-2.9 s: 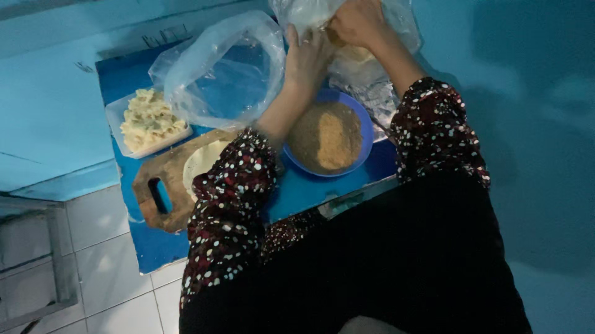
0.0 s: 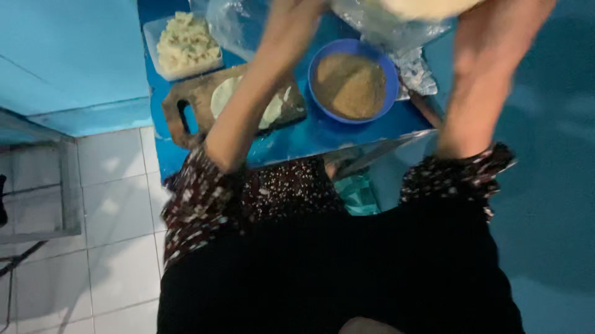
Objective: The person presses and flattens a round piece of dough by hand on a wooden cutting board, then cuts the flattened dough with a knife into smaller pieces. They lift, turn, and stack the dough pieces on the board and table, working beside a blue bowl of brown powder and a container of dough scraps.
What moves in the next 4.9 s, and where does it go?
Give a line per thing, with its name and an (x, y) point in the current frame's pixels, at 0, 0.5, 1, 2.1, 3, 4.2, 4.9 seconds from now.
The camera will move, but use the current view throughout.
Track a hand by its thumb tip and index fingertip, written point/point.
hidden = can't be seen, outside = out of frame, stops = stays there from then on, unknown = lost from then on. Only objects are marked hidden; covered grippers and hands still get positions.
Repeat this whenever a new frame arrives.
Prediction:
thick stack of round dough wrappers: (426, 7) (222, 151) (236, 139) (189, 143) (194, 129) (157, 155) (174, 158)
thin round dough wrapper: (244, 102) (244, 102) (244, 102) (244, 102) (244, 102) (244, 102) (230, 93)
thin round dough wrapper: hidden hidden hidden hidden (192, 131) (229, 88) (210, 92)
left hand: outside/(321, 7) (175, 167)/(215, 131) (238, 162)/(262, 144) (206, 164)/(197, 147) (202, 141)/(195, 129) (139, 171)/(133, 153) (151, 169)/(149, 146)
right hand: outside (244, 188)/(234, 158) (254, 169)/(254, 164) (212, 145)/(216, 147) (220, 114)/(221, 112) (262, 98)/(257, 94) (248, 101)/(247, 93)

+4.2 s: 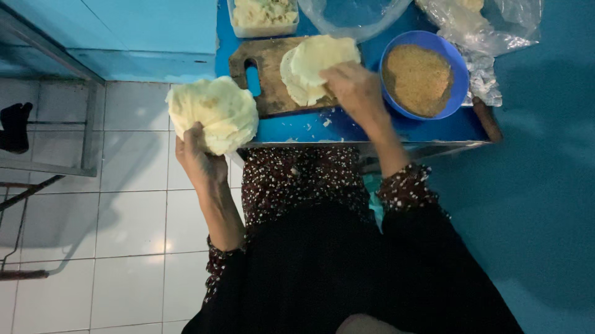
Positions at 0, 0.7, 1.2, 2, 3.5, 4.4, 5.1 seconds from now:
thick stack of round dough wrappers: (213, 114) (231, 120) (245, 112) (258, 108) (249, 105) stops
thin round dough wrapper: (299, 82) (309, 65) (314, 78) (314, 78) hidden hidden hidden
thin round dough wrapper: (324, 58) (314, 58) (324, 83) (324, 83) (324, 83) (324, 83) hidden
thin round dough wrapper: hidden hidden hidden hidden hidden (323, 23) (331, 77)
left hand: (197, 126)/(190, 107) (211, 126)/(209, 103) (226, 112)/(222, 97) (236, 106)/(229, 87) (240, 134)/(232, 127) (265, 115)/(252, 102) (315, 93)/(322, 79)
right hand: (328, 78)/(324, 73) (318, 78)/(319, 70) (312, 110)/(303, 91) (367, 111)/(382, 79) (262, 114)/(263, 109) outside (354, 82)/(348, 75)

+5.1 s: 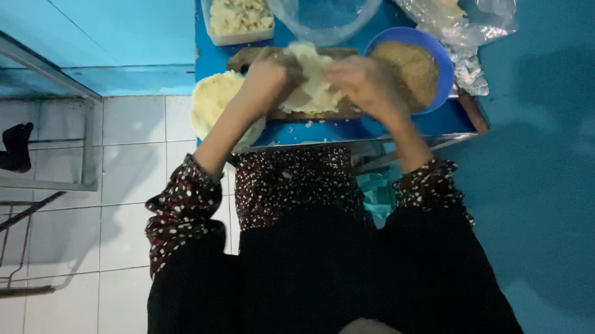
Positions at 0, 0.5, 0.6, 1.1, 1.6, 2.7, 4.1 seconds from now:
left hand: (296, 94)/(302, 79) (282, 95)/(284, 89) (282, 97)/(285, 89) (290, 94)/(291, 88) (288, 111)/(292, 104) (218, 108)/(221, 83) (243, 140)/(235, 127)
right hand: (334, 80)/(327, 74) (321, 111)/(320, 98) (319, 105)/(321, 97) (321, 112)/(321, 101) (339, 96)/(337, 92) (283, 90)/(280, 78) outside

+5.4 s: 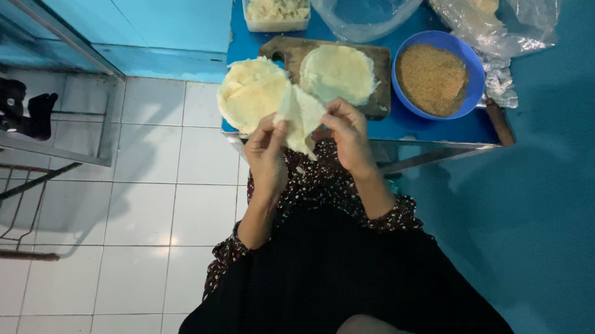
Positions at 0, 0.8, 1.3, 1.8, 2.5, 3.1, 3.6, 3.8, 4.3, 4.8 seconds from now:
thin round dough wrapper: (301, 117) (308, 136) (322, 139) (349, 124) (335, 72) (336, 78) (336, 73) stops
thin round dough wrapper: hidden hidden hidden (295, 144) (228, 156) (231, 128) (224, 143) (221, 147) (236, 144) (257, 79)
left hand: (283, 125)/(285, 121) (301, 144)/(301, 134) (306, 160)/(306, 142) (275, 146)/(269, 132) (212, 152)/(209, 141) (225, 130)/(221, 123) (216, 142)/(212, 137) (214, 144)/(211, 141) (226, 139)/(223, 135) (243, 78)/(242, 71)
right hand: (322, 116)/(320, 115) (322, 142)/(323, 128) (333, 130)/(331, 117) (385, 118)/(367, 108) (333, 96)/(332, 91) (361, 62)/(363, 60) (359, 62)/(365, 61) (359, 65)/(370, 55) (314, 92)/(311, 84) (320, 97)/(322, 87)

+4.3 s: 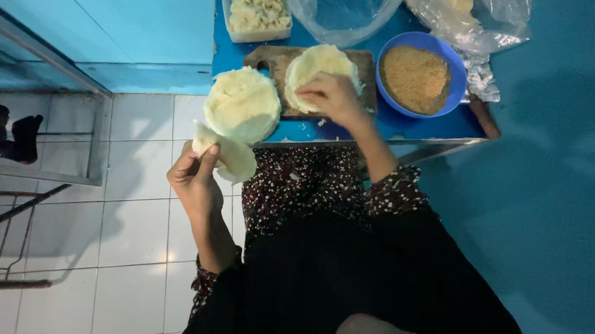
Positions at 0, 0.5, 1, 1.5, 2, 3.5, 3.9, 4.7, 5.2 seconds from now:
thin round dough wrapper: (324, 82) (324, 82) (324, 82) (324, 82) (329, 78) (322, 83) (317, 84) (311, 84) (311, 84)
thin round dough wrapper: (321, 74) (321, 75) (322, 75) (341, 41) (427, 91) (403, 132) (407, 136) (415, 144) (409, 140)
thin round dough wrapper: (225, 152) (243, 86) (239, 102) stops
left hand: (216, 149)/(212, 145) (230, 86)/(229, 80) (251, 103)/(242, 78) (311, 120)/(310, 101) (318, 107)/(315, 105) (308, 106)/(314, 99) (297, 118)/(300, 106) (293, 65)/(293, 60) (296, 53)/(292, 36)
right hand: (302, 97)/(298, 89) (308, 101)/(309, 91) (313, 98)/(315, 91) (359, 21)/(361, 20) (456, 70)/(457, 64) (428, 119)/(425, 113) (432, 124)/(429, 119) (440, 135)/(438, 130) (430, 125)/(430, 120)

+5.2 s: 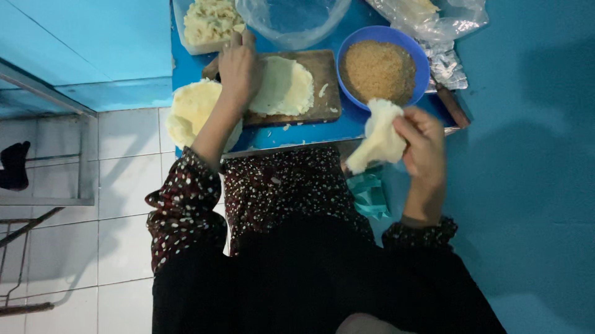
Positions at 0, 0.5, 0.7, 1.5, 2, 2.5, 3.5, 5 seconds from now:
thick stack of round dough wrappers: (202, 117) (202, 117) (202, 117) (202, 117) (202, 117) (202, 117) (202, 117) (237, 129)
thin round dough wrapper: (379, 135) (289, 31) (276, 76) (276, 82) stops
left hand: (259, 57)/(252, 41) (288, 126)/(276, 101) (255, 123)/(250, 106) (263, 122)/(263, 107) (249, 109)/(258, 105) (254, 109)/(259, 105) (282, 98)/(263, 68) (222, 149)/(241, 139)
right hand: (398, 119)/(397, 113) (300, 70)/(285, 53) (276, 105)/(264, 92) (299, 66)/(291, 41) (301, 100)/(297, 94) (297, 97)/(294, 95) (286, 82)/(280, 61) (259, 132)/(256, 126)

